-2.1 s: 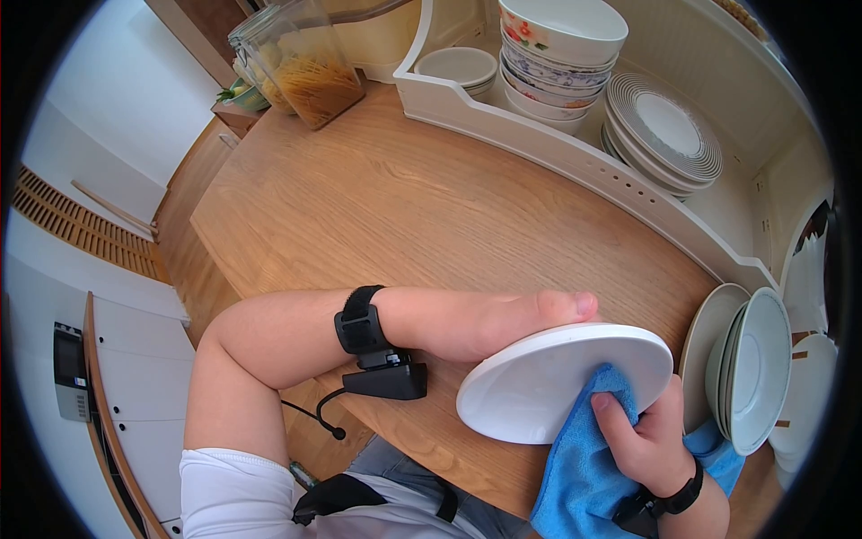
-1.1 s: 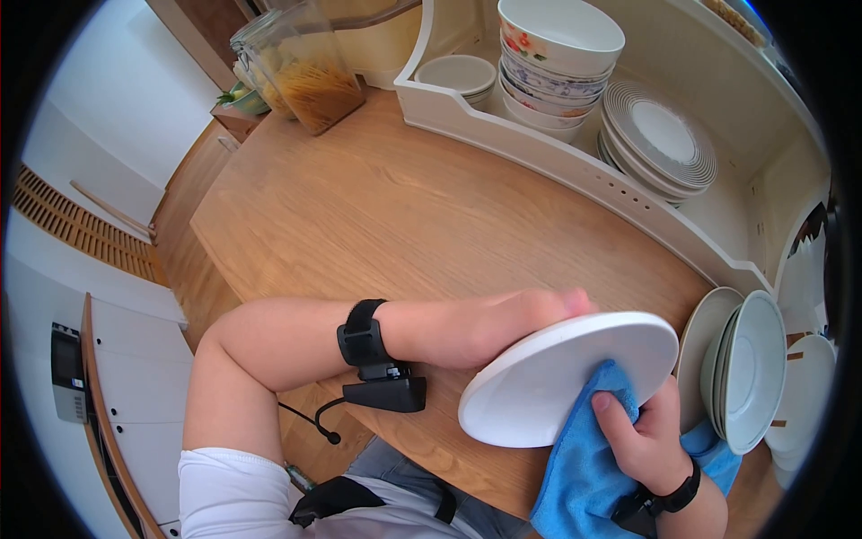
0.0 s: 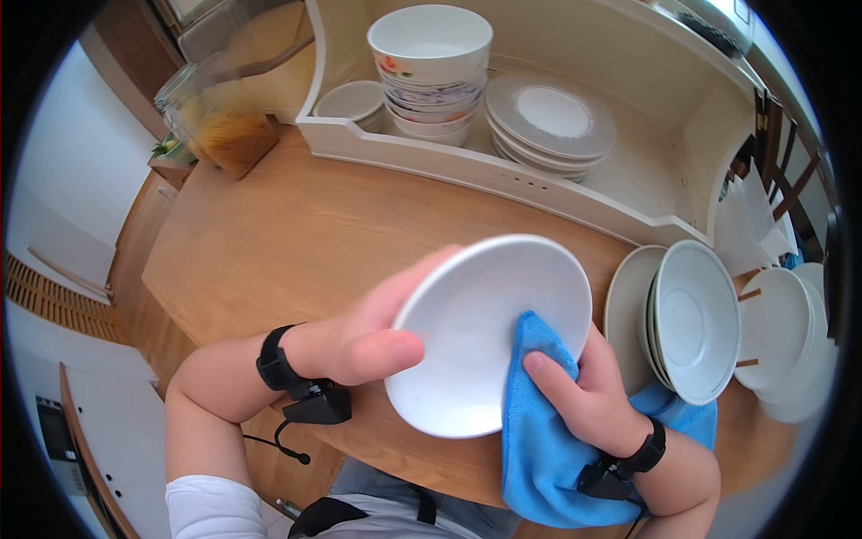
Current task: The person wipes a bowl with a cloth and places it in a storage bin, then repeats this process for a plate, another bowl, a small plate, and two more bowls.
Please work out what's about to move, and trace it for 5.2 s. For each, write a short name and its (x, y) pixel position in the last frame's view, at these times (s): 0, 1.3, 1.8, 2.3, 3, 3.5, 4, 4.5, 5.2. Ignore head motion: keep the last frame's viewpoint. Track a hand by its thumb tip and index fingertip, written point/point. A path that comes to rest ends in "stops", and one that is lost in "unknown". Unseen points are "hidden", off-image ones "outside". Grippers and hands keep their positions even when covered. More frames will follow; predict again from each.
small white plate: (488, 334) (484, 340) (491, 330) (497, 325) (506, 315) (448, 221) (502, 309) (634, 96) (553, 86)
blue cloth: (555, 445) (553, 453) (556, 448) (552, 450) (556, 449) (567, 478) stops
left hand: (425, 347)/(491, 281) (437, 309)/(467, 274) (438, 328)/(475, 303) (453, 307)/(479, 281) (443, 361)/(475, 292) (387, 257)/(439, 232) (446, 305)/(484, 262) (470, 319)/(497, 389) (485, 359)/(487, 399)
right hand: (533, 361)/(530, 319) (535, 367)/(520, 342) (542, 354)/(530, 319) (537, 364)/(523, 346) (539, 361)/(530, 324) (518, 413)/(522, 331) (575, 359)/(581, 318) (714, 142)/(696, 157) (614, 100)/(613, 116)

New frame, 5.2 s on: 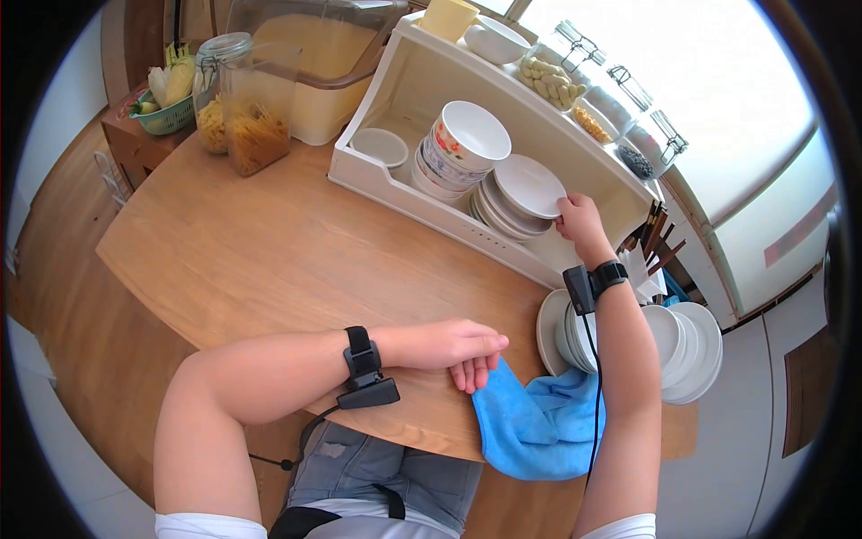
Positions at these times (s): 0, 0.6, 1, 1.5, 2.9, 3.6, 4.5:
blue cloth: (539, 424) (539, 424) (539, 424) (539, 424) (539, 424) (509, 417) (537, 408)
white bowl with blue rim pattern: (585, 334) (585, 334) (585, 334) (591, 326) (485, 270) (470, 295) (436, 338)
left hand: (501, 340)/(492, 370) (501, 343)/(492, 371) (499, 363)/(495, 371) (500, 368)/(499, 370) (458, 240)/(482, 241) (461, 239)/(486, 253) (472, 265)/(474, 288)
right hand: (560, 200)/(556, 209) (560, 201)/(558, 209) (621, 296)/(617, 294) (595, 374)/(597, 364) (538, 349)/(549, 348) (485, 365)/(486, 343) (536, 322)/(527, 322)

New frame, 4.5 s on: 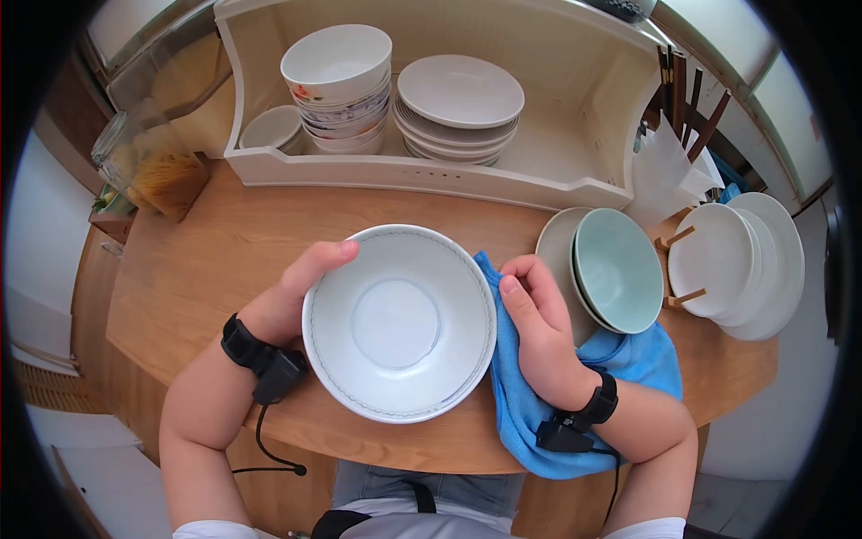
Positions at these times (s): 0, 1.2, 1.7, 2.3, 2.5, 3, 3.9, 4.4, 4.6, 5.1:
blue cloth: (541, 404) (523, 417) (518, 427) (521, 410) (522, 417) (521, 406) (522, 407) (520, 404) (520, 409) (517, 411)
white bowl with blue rim pattern: (399, 323) (376, 344) (385, 392) (385, 326) (387, 364) (393, 283) (397, 329) (390, 294) (392, 300) (394, 323)
left hand: (349, 237)/(400, 257) (331, 242)/(389, 269) (388, 313)/(428, 338) (325, 222)/(392, 251) (354, 266)/(399, 291) (315, 250)/(376, 232) (333, 227)/(410, 257) (291, 262)/(346, 248) (301, 264)/(360, 261) (340, 257)/(383, 273)
right hand: (506, 284)/(496, 284) (467, 324)/(471, 328) (452, 348)/(472, 349) (479, 307)/(468, 319) (470, 324)/(467, 334) (484, 299)/(468, 313) (485, 298)/(465, 307) (485, 304)/(465, 291) (482, 312)/(462, 286) (477, 314)/(470, 286)

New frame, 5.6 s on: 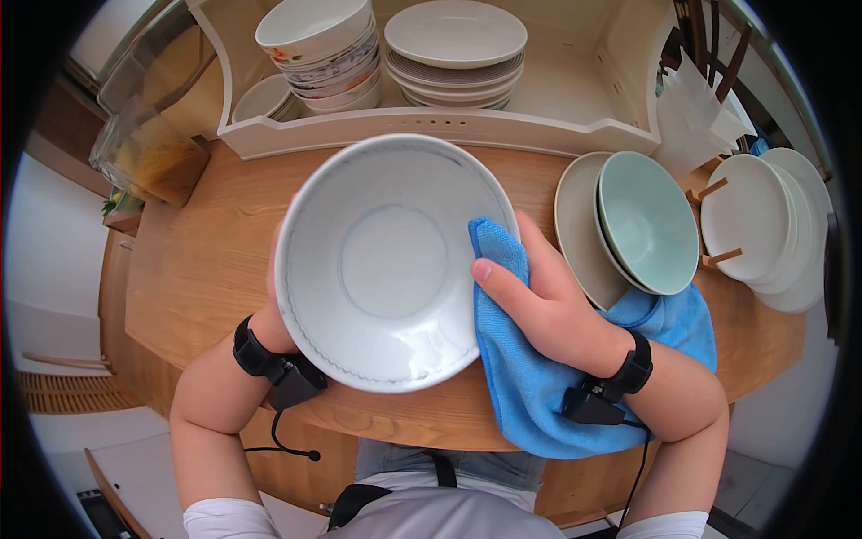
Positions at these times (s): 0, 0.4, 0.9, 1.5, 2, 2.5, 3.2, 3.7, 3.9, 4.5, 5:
white bowl with blue rim pattern: (396, 261) (401, 288) (402, 274) (414, 285) (409, 264) (418, 272) (410, 273) (412, 265) stops
left hand: (303, 221)/(364, 215) (311, 201)/(398, 204) (328, 199)/(419, 212) (337, 207)/(418, 223) (319, 280)/(375, 266) (344, 218)/(405, 214) (306, 212)/(391, 214) (327, 213)/(403, 216) (369, 252)/(393, 213) (377, 250)/(400, 211) unknown
right hand: (482, 270)/(477, 237) (484, 268)/(470, 241) (481, 269)/(470, 225) (483, 261)/(467, 244) (481, 271)/(470, 228) (481, 266)/(469, 234) (477, 277)/(462, 236) (477, 272)/(474, 279) (482, 265)/(477, 274) stops

